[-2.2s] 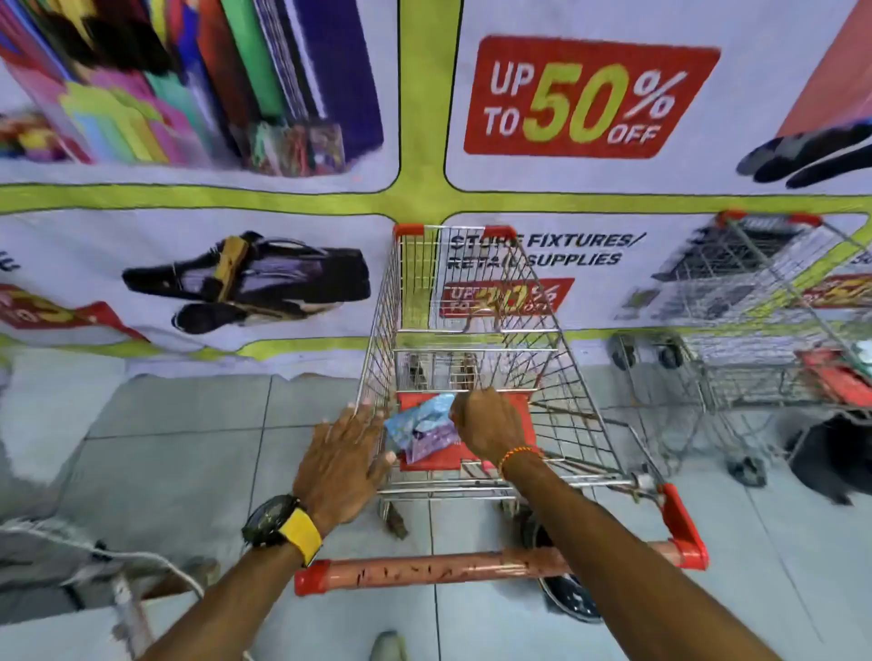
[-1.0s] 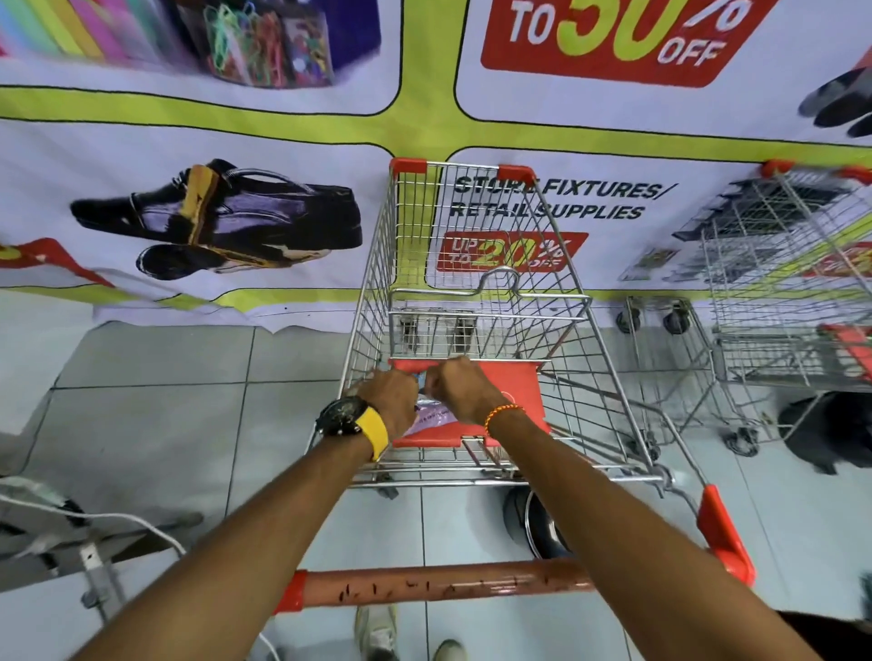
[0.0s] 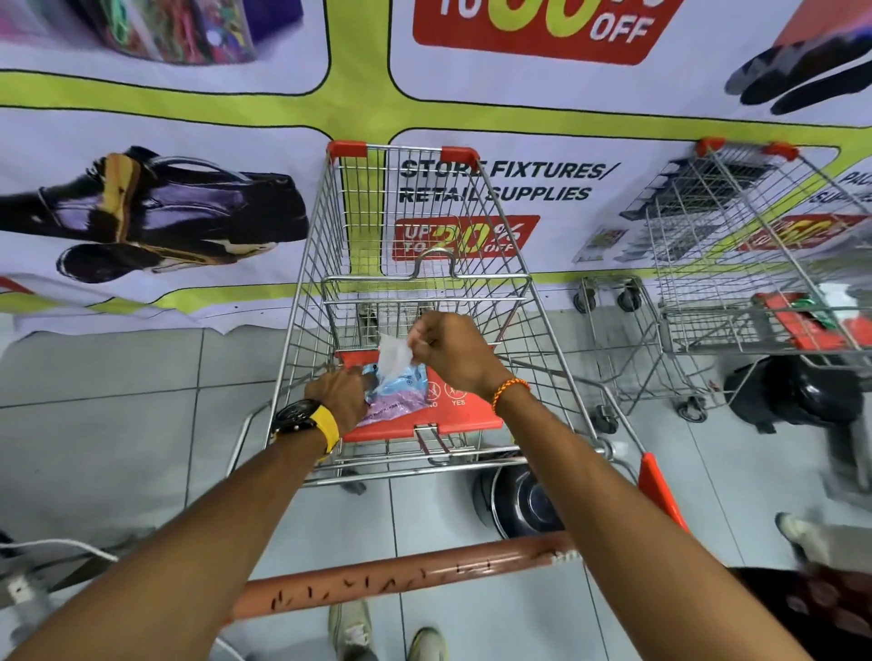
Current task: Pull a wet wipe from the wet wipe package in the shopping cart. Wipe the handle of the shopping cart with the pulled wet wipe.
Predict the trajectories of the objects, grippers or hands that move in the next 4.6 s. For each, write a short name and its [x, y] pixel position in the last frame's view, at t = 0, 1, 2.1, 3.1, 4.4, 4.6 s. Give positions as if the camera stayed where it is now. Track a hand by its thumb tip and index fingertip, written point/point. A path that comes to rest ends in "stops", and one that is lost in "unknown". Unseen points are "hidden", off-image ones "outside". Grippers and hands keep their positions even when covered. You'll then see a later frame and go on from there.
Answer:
white wet wipe: [394, 357] [424, 339] [374, 341] [371, 574] [376, 572] [403, 575]
left hand: [366, 404]/[377, 383] [365, 399]/[356, 405] [367, 340]/[370, 342] [298, 555]/[290, 570] [216, 516]/[252, 478] [224, 521]/[259, 483]
right hand: [417, 346]/[414, 350] [449, 308]/[444, 312] [437, 321]/[410, 310] [450, 563]/[450, 528] [282, 593]/[271, 568] [309, 595]/[307, 566]

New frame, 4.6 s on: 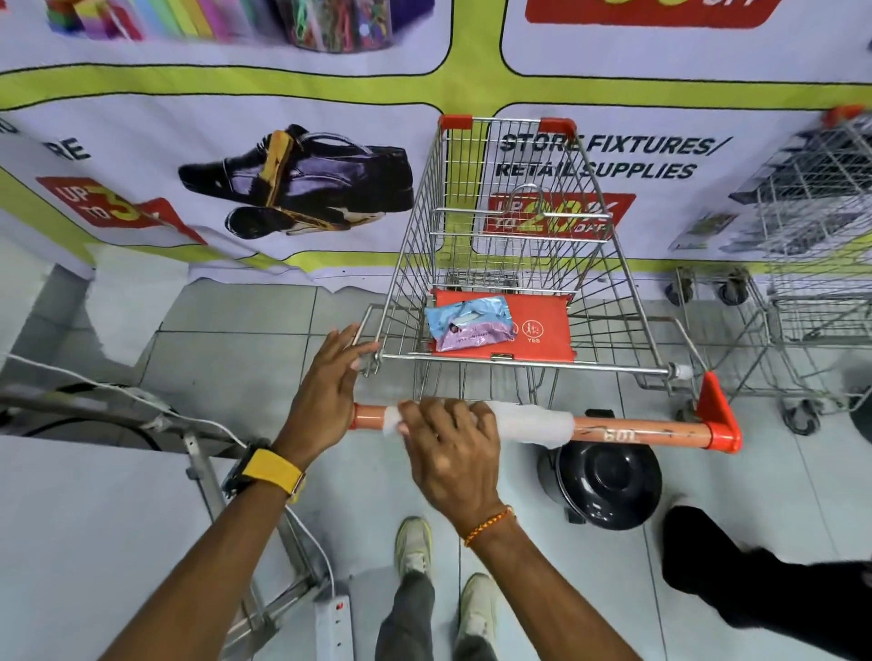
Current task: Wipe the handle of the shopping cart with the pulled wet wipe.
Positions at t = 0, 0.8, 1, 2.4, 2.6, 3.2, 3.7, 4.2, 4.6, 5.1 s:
white wet wipe: [480, 421] [470, 432] [463, 428] [552, 430] [644, 434] [578, 433] [478, 430] [721, 441] [602, 440] [588, 448]
left hand: [356, 359]/[378, 345] [360, 361]/[382, 352] [360, 361]/[381, 351] [358, 368]/[370, 350] [358, 370]/[372, 350] [357, 373]/[377, 352] [354, 374]/[378, 350] [356, 373]/[374, 352] [357, 380]/[376, 359] [357, 381]/[375, 360]
right hand: [409, 419]/[409, 401] [402, 429]/[390, 408] [399, 427]/[387, 412] [479, 419]/[482, 406] [586, 416]/[573, 407] [518, 420]/[511, 404] [412, 422]/[412, 402] [655, 422]/[639, 410] [534, 435]/[525, 417] [517, 446]/[510, 423]

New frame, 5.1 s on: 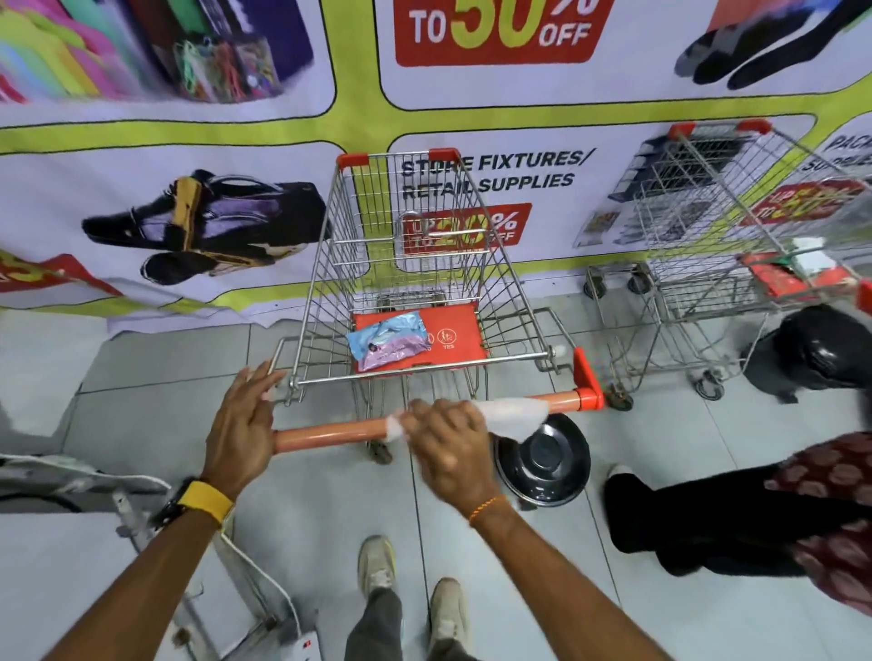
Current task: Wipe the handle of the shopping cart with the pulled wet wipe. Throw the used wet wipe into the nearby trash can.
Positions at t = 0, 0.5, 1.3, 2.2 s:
white wet wipe: [471, 418] [584, 400] [623, 387] [757, 433]
left hand: [264, 395]/[282, 375] [270, 414]/[274, 367] [607, 408]/[606, 394] [652, 369]/[671, 376]
right hand: [412, 428]/[405, 409] [617, 422]/[584, 380] [637, 355]/[647, 348] [753, 451]/[753, 437]

